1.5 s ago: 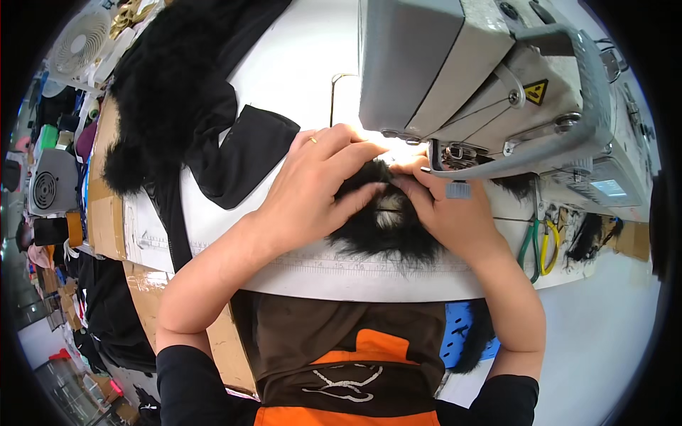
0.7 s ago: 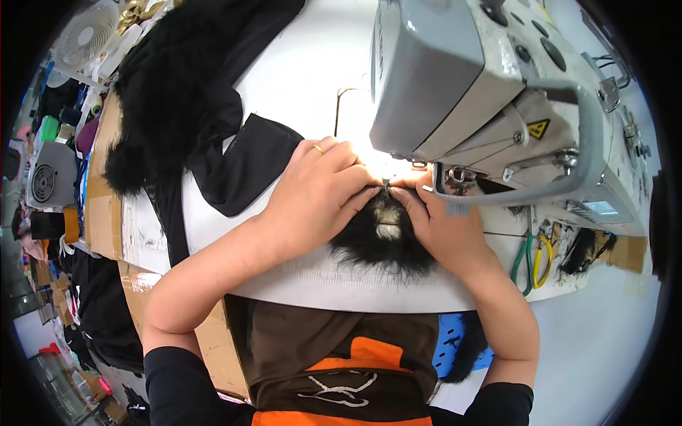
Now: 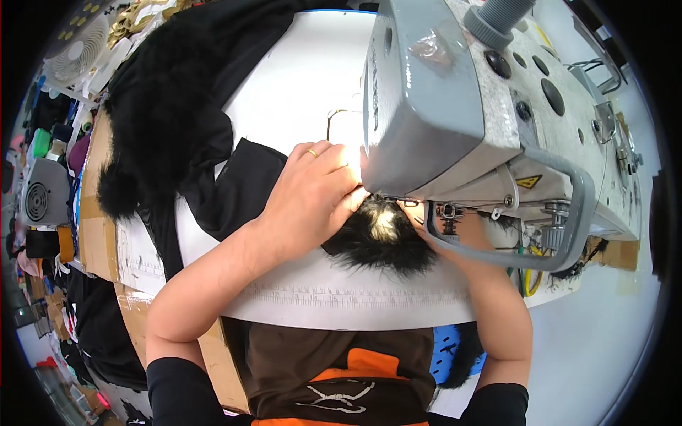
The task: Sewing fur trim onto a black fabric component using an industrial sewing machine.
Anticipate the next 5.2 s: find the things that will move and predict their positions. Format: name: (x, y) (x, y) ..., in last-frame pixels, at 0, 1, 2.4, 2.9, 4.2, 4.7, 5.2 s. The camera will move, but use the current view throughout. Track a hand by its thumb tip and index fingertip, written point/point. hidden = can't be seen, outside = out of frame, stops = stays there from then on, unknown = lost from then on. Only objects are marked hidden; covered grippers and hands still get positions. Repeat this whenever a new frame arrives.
left hand: (359, 197)/(353, 190) (355, 197)/(351, 187) (359, 190)/(350, 172) (362, 194)/(358, 176) (359, 185)/(356, 179) stops
right hand: (413, 211)/(415, 190) (414, 213)/(417, 196) (411, 193)/(402, 168) (398, 209)/(385, 177) (396, 193)/(383, 163) (408, 205)/(399, 201) (434, 202)/(433, 198)

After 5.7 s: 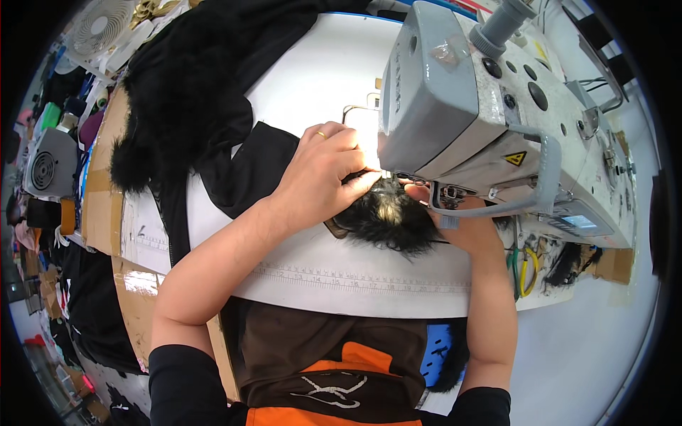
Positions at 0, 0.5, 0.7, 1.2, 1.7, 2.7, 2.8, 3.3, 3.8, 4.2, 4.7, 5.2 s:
black fur trim strip: (386, 218) (386, 217) (384, 219) (377, 266) (502, 262) (536, 263) stops
black fur trim strip: (498, 214) (498, 214) (498, 214) (498, 214) (498, 214) (389, 268) (382, 264) (383, 271) (381, 279) (381, 287) (374, 281) (375, 284)
left hand: (369, 179)/(364, 171) (371, 176)/(366, 165) (367, 185)/(364, 170) (350, 244)/(365, 230) (454, 234)/(467, 215) (318, 247)/(318, 234) (320, 239)/(316, 230) (345, 244)/(354, 224) (335, 240)/(345, 219) (359, 241)/(365, 200) (363, 221)/(365, 211) (370, 236)/(375, 222)
right hand: (431, 204)/(425, 193) (414, 202)/(414, 189) (416, 202)/(411, 189) (395, 247)/(392, 229) (526, 248)/(530, 234) (437, 217)/(420, 201) (431, 221)/(418, 202) (401, 227)/(390, 204) (395, 235)/(388, 213) (389, 237)/(384, 221) (391, 229)/(396, 179) (395, 241)/(382, 174)

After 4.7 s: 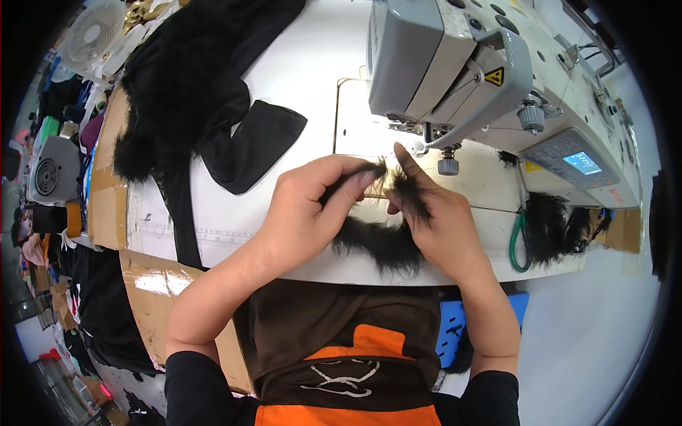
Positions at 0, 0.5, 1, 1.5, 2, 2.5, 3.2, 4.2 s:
black fur trim strip: (379, 243) (380, 244) (379, 217) (375, 205) (384, 205) (380, 204) (386, 194) (391, 189)
left hand: (364, 186)/(366, 177) (373, 201)/(377, 188) (364, 180)/(368, 167) (367, 174)/(370, 166) (370, 172)/(361, 168) (363, 168)/(361, 161) (366, 153)/(366, 145) (373, 145)/(366, 143)
right hand: (394, 195)/(394, 145) (399, 208)/(379, 137) (404, 186)/(400, 172) (399, 169)/(393, 158) (399, 173)/(400, 164) (394, 174)/(397, 160) (404, 172)/(410, 161) (417, 175)/(424, 164)

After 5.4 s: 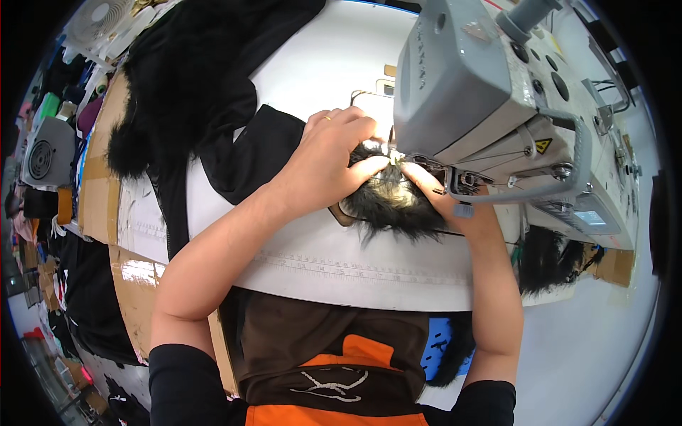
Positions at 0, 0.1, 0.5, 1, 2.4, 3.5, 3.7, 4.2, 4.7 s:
left hand: (380, 160)/(379, 152) (381, 159)/(382, 148) (377, 169)/(375, 159) (378, 169)/(370, 162) (378, 164)/(373, 158) (379, 167)/(376, 159) (378, 167)/(374, 161) (379, 161)/(374, 156) (377, 156)/(374, 150)
right hand: (415, 187)/(419, 169) (407, 187)/(414, 168) (406, 184)/(411, 168) (407, 189)/(403, 177) (401, 182)/(406, 170) (423, 196)/(416, 185) (424, 195)/(416, 180) (426, 190)/(410, 172) (424, 188)/(410, 174)

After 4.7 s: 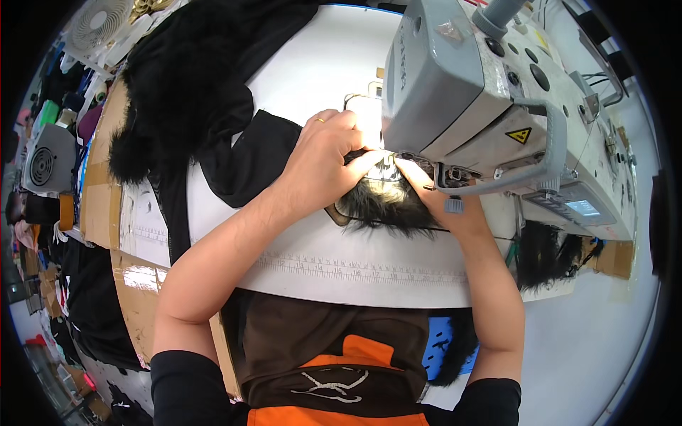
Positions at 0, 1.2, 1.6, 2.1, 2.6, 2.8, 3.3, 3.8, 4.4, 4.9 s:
black fur trim strip: (386, 206) (382, 233) (384, 230) (460, 253) (537, 254) stops
black fur trim strip: hidden hidden hidden hidden (424, 130) (408, 130) (459, 179) (382, 198) (348, 210) (368, 253)
left hand: (373, 157)/(370, 152) (367, 203)/(359, 193) (366, 199)/(355, 191) (404, 244)/(407, 218) (409, 231)/(423, 211) (402, 225)/(414, 206) (377, 230)/(418, 202) (314, 203)/(314, 192) (254, 177)/(259, 166) (354, 205)/(366, 190)
right hand: (421, 188)/(406, 175) (403, 209)/(403, 195) (406, 206)/(408, 194) (492, 243)/(497, 229) (452, 131)/(449, 117) (432, 108)/(429, 96) (426, 222)/(425, 203) (464, 193)/(450, 155) (433, 237)/(433, 223) (416, 224)/(414, 209)

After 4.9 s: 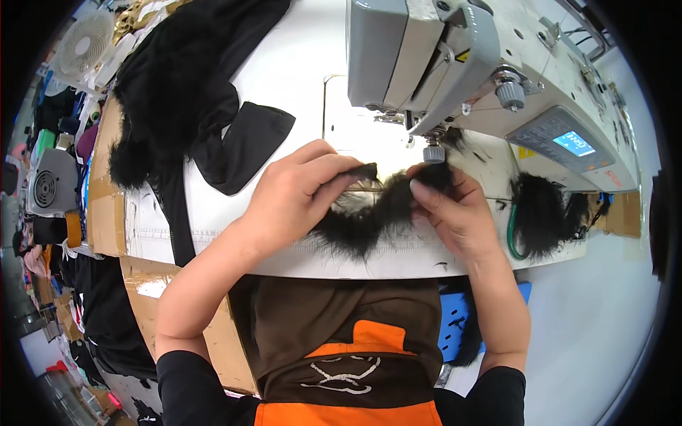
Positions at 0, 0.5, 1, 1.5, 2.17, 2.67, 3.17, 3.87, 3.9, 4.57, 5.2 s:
black fur trim strip: (364, 226) (378, 223) (375, 209) (375, 213) (375, 211) (381, 189) (383, 185) (380, 180) (380, 180) (382, 178) (382, 206)
left hand: (345, 179)/(354, 163) (350, 177)/(360, 162) (352, 174)/(365, 159) (356, 170)/(361, 161) (360, 167)/(355, 161) (360, 145)/(356, 139) (361, 141)/(357, 136) (360, 137)/(354, 135) (359, 137)/(354, 135) (359, 133)/(353, 128) (360, 171)/(346, 161)
right hand: (410, 191)/(407, 176) (417, 170)/(417, 159) (395, 164)/(390, 155) (391, 172)/(391, 158) (388, 169)/(390, 157) (414, 166)/(406, 155) (407, 161)/(389, 139) (407, 163)/(392, 140) (407, 163)/(392, 139) (418, 156)/(408, 144) (400, 174)/(396, 160)

